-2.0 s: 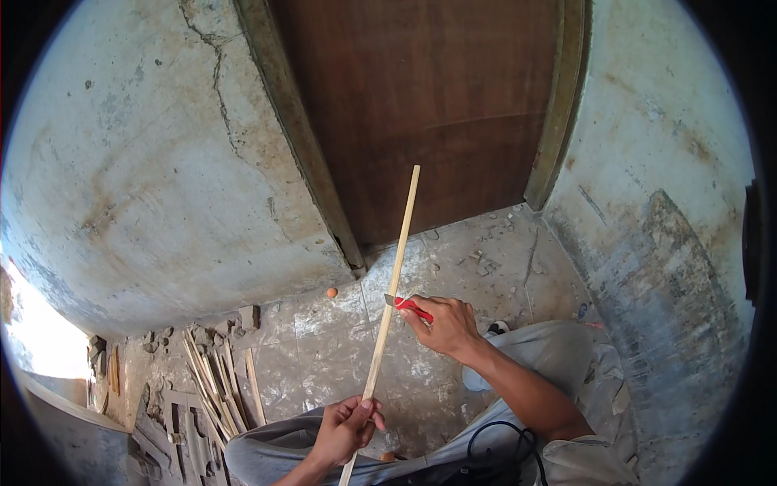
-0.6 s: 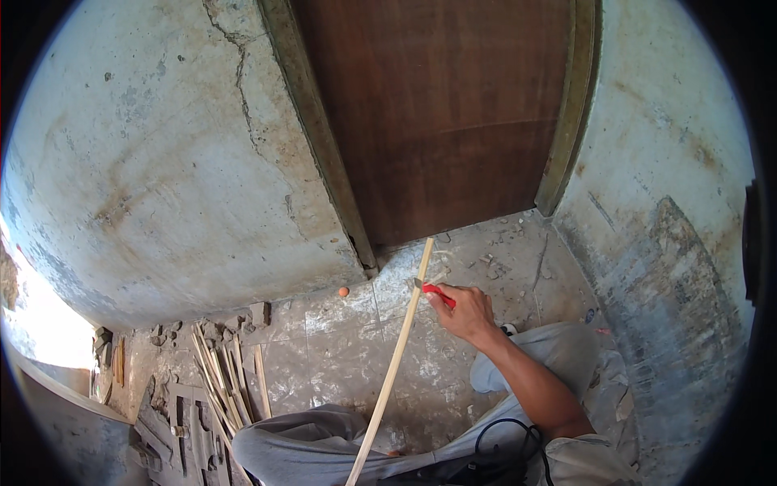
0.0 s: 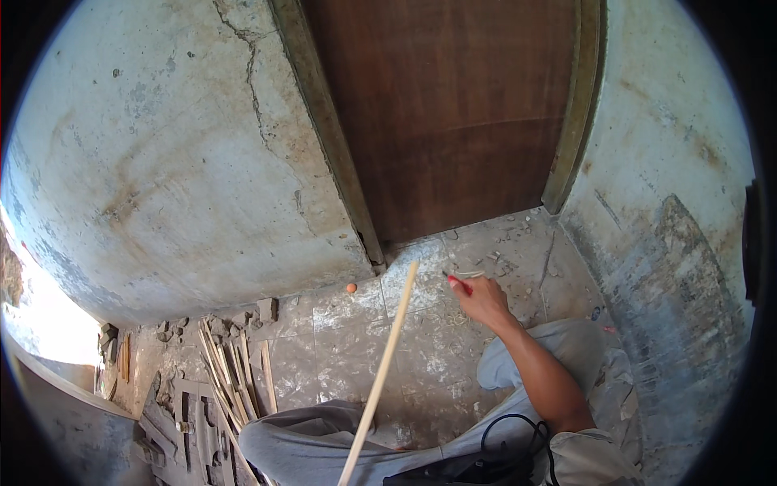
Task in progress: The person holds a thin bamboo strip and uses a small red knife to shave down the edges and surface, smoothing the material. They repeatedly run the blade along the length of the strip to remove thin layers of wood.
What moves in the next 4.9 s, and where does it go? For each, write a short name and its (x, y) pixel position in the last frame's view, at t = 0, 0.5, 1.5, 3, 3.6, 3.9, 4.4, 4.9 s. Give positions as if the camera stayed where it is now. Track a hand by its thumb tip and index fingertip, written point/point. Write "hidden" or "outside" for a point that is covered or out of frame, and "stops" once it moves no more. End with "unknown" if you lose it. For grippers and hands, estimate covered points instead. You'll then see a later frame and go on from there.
thin bamboo strip: (381, 374) (333, 342) (409, 329) (397, 335) (399, 337) (413, 340) (397, 325) (397, 326)
small red utility knife: (459, 284) (444, 295) (426, 321) (417, 339) (423, 336) (424, 336) (450, 328) (425, 319)
left hand: outside (325, 459)/(339, 471) (400, 363)/(411, 365) (389, 372)/(399, 370) (391, 371)/(403, 368) (401, 377)/(412, 374) (388, 370)/(400, 374) (384, 367)/(401, 370)
right hand: (454, 288)/(460, 290) (437, 301)/(445, 301) (413, 329)/(414, 333) (416, 346)/(421, 333) (411, 344)/(416, 342) (410, 346)/(413, 354) (486, 304)/(427, 334) (430, 322)/(423, 324)

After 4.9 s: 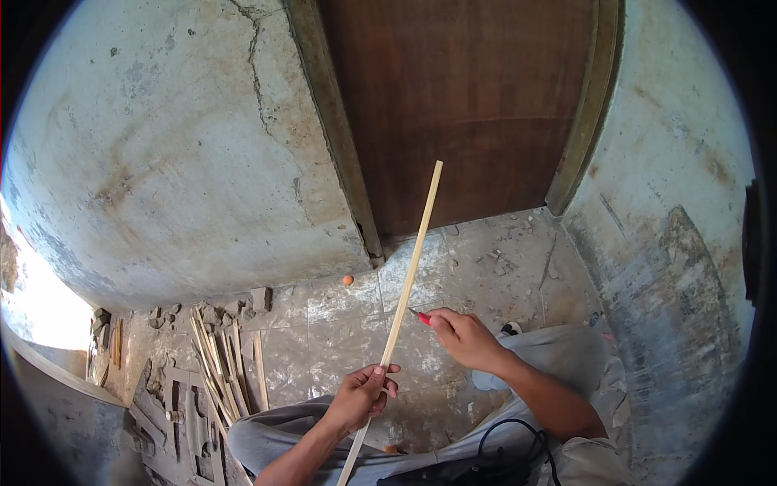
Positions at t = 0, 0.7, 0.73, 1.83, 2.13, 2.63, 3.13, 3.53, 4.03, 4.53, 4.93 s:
thin bamboo strip: (397, 324) (394, 329) (395, 329) (399, 336) (400, 338) (394, 357) (391, 375) (388, 390) (370, 373) (382, 342) (387, 330)
small red utility knife: (427, 320) (410, 346) (411, 346) (423, 322) (429, 311) (430, 310) (433, 309) (431, 309) (439, 301) (417, 344) (415, 348)
left hand: (382, 367)/(399, 371) (381, 369)/(397, 368) (381, 369)/(397, 369) (383, 378)/(399, 380) (382, 391)/(397, 393) (357, 444)/(372, 446) (347, 482)/(363, 485) outside (340, 480)/(353, 484) (364, 400)/(375, 401) (373, 367)/(385, 374)
right hand: (433, 324)/(424, 324) (414, 355)/(412, 341) (414, 354)/(412, 342) (423, 329)/(425, 321) (429, 318)/(434, 312) (430, 315)/(434, 310) (430, 316)/(437, 310) (432, 312)/(436, 306) (433, 303)/(437, 298) (410, 351)/(414, 340) (410, 355)/(413, 344)

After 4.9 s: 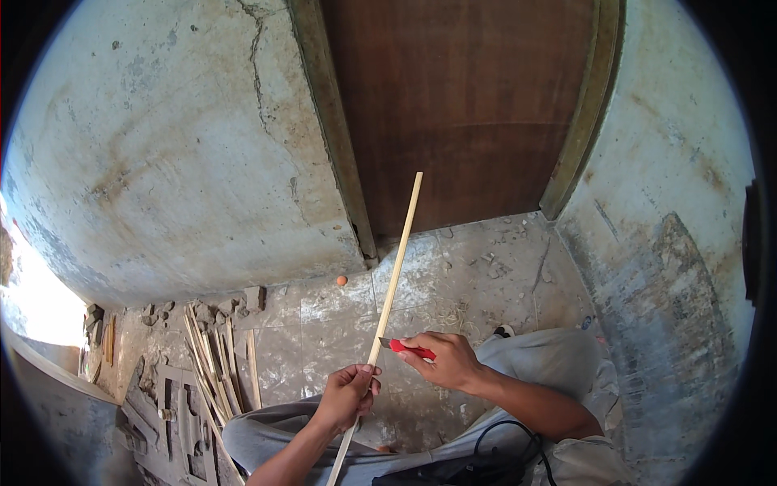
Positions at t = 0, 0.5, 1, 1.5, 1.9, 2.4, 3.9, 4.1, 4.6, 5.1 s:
thin bamboo strip: (381, 330) (383, 338) (402, 346) (395, 354) (393, 370) (393, 382) (379, 329) (379, 329) (386, 329) (386, 336)
small red utility knife: (409, 349) (398, 353) (436, 306) (433, 305) (439, 298) (444, 292) (417, 320) (415, 338) (406, 348) (403, 350)
left hand: (368, 367)/(379, 374) (372, 376)/(384, 381) (382, 395)/(392, 401) (366, 419)/(371, 439) (355, 453)/(361, 473) outside (372, 360)/(384, 365) (371, 360)/(384, 364) (378, 366)/(390, 367) (377, 369)/(391, 369)
right hand: (404, 356)/(407, 345) (400, 361)/(402, 351) (431, 312)/(436, 307) (430, 308)/(437, 304) (436, 301)/(442, 297) (439, 297)/(445, 293) (418, 329)/(415, 321) (411, 344)/(410, 329) (405, 357)/(406, 340) (403, 359)/(405, 343)

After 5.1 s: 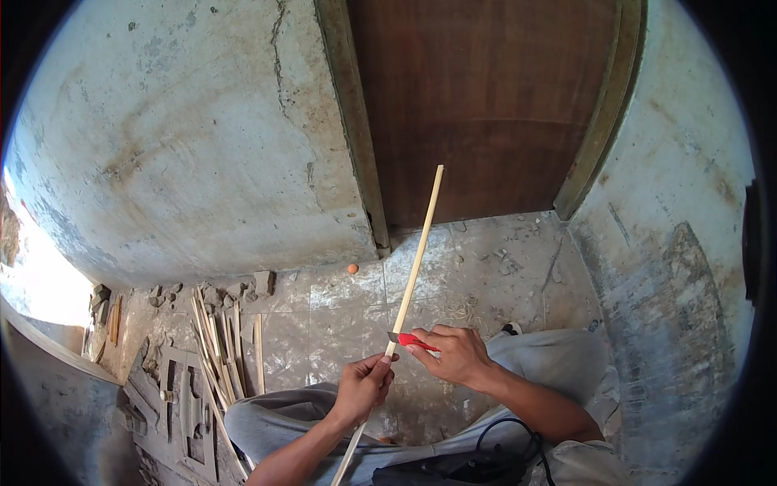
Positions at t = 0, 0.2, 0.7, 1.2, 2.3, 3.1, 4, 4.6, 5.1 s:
thin bamboo strip: (397, 326) (397, 327) (396, 330) (399, 333) (389, 342) (392, 345) (393, 368) (391, 380) (395, 385)
small red utility knife: (414, 341) (414, 340) (419, 329) (423, 318) (415, 328) (419, 321) (438, 298) (445, 292) (448, 292)
left hand: (386, 359)/(400, 360) (387, 360)/(400, 360) (386, 362)/(399, 363) (386, 370)/(397, 372) (370, 404)/(381, 404) (364, 419)/(375, 429) (348, 467)/(359, 475) outside outside

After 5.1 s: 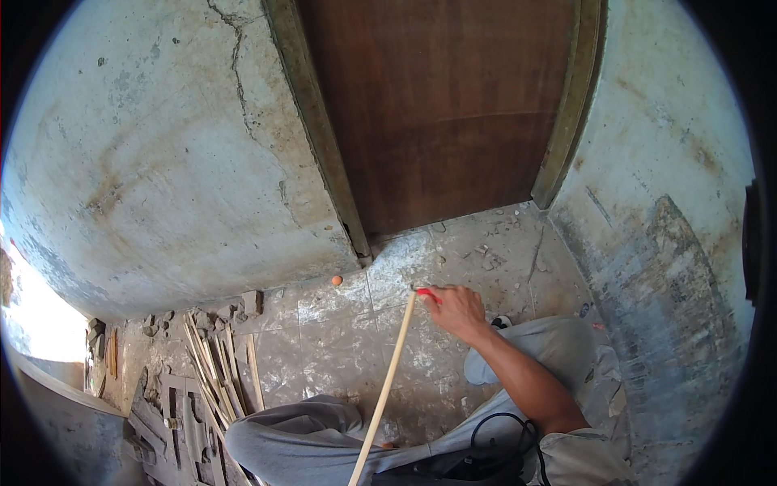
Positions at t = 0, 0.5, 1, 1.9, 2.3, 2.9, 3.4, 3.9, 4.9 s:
thin bamboo strip: (385, 390) (371, 378) (356, 340) (396, 336) (392, 330) (384, 318) (385, 318) (379, 329) (379, 319)
small red utility knife: (427, 294) (439, 307) (434, 300) (422, 318) (415, 301) (403, 336) (404, 336) (401, 340) (397, 347)
left hand: outside outside (346, 387)/(363, 390) (390, 387)/(375, 369) (377, 377)/(376, 369) (370, 364)/(380, 365) (369, 363)/(383, 366) (371, 364)/(382, 361) (369, 358)/(381, 365)
right hand: (429, 298)/(435, 292) (437, 310)/(449, 309) (427, 283)/(417, 292) (415, 302)/(400, 314) (415, 305)/(409, 307) (402, 345)/(406, 331) (402, 345)/(406, 331) (398, 347)/(402, 336) (396, 354)/(400, 341)

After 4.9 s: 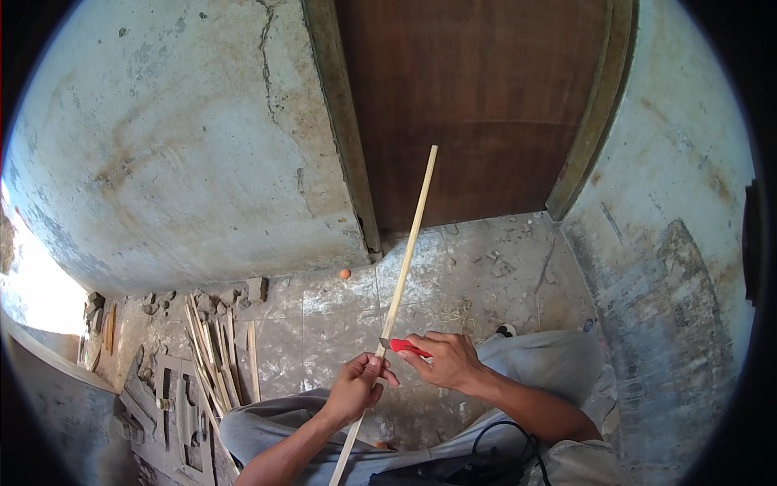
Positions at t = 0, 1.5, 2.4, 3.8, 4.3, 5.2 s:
thin bamboo strip: (391, 318) (398, 324) (394, 341) (395, 295) (403, 302) (393, 311)
small red utility knife: (407, 347) (430, 302) (433, 297) (442, 296) (423, 321) (406, 339)
left hand: (377, 357)/(388, 365) (376, 375)/(385, 386) (361, 428)/(365, 444) (355, 397)/(366, 403) (386, 349)/(392, 355) (384, 353)/(393, 363)
right hand: (406, 355)/(410, 342) (426, 308)/(435, 298) (428, 305)/(435, 294) (438, 300)/(438, 290) (417, 329)/(420, 315) (404, 347)/(411, 331)

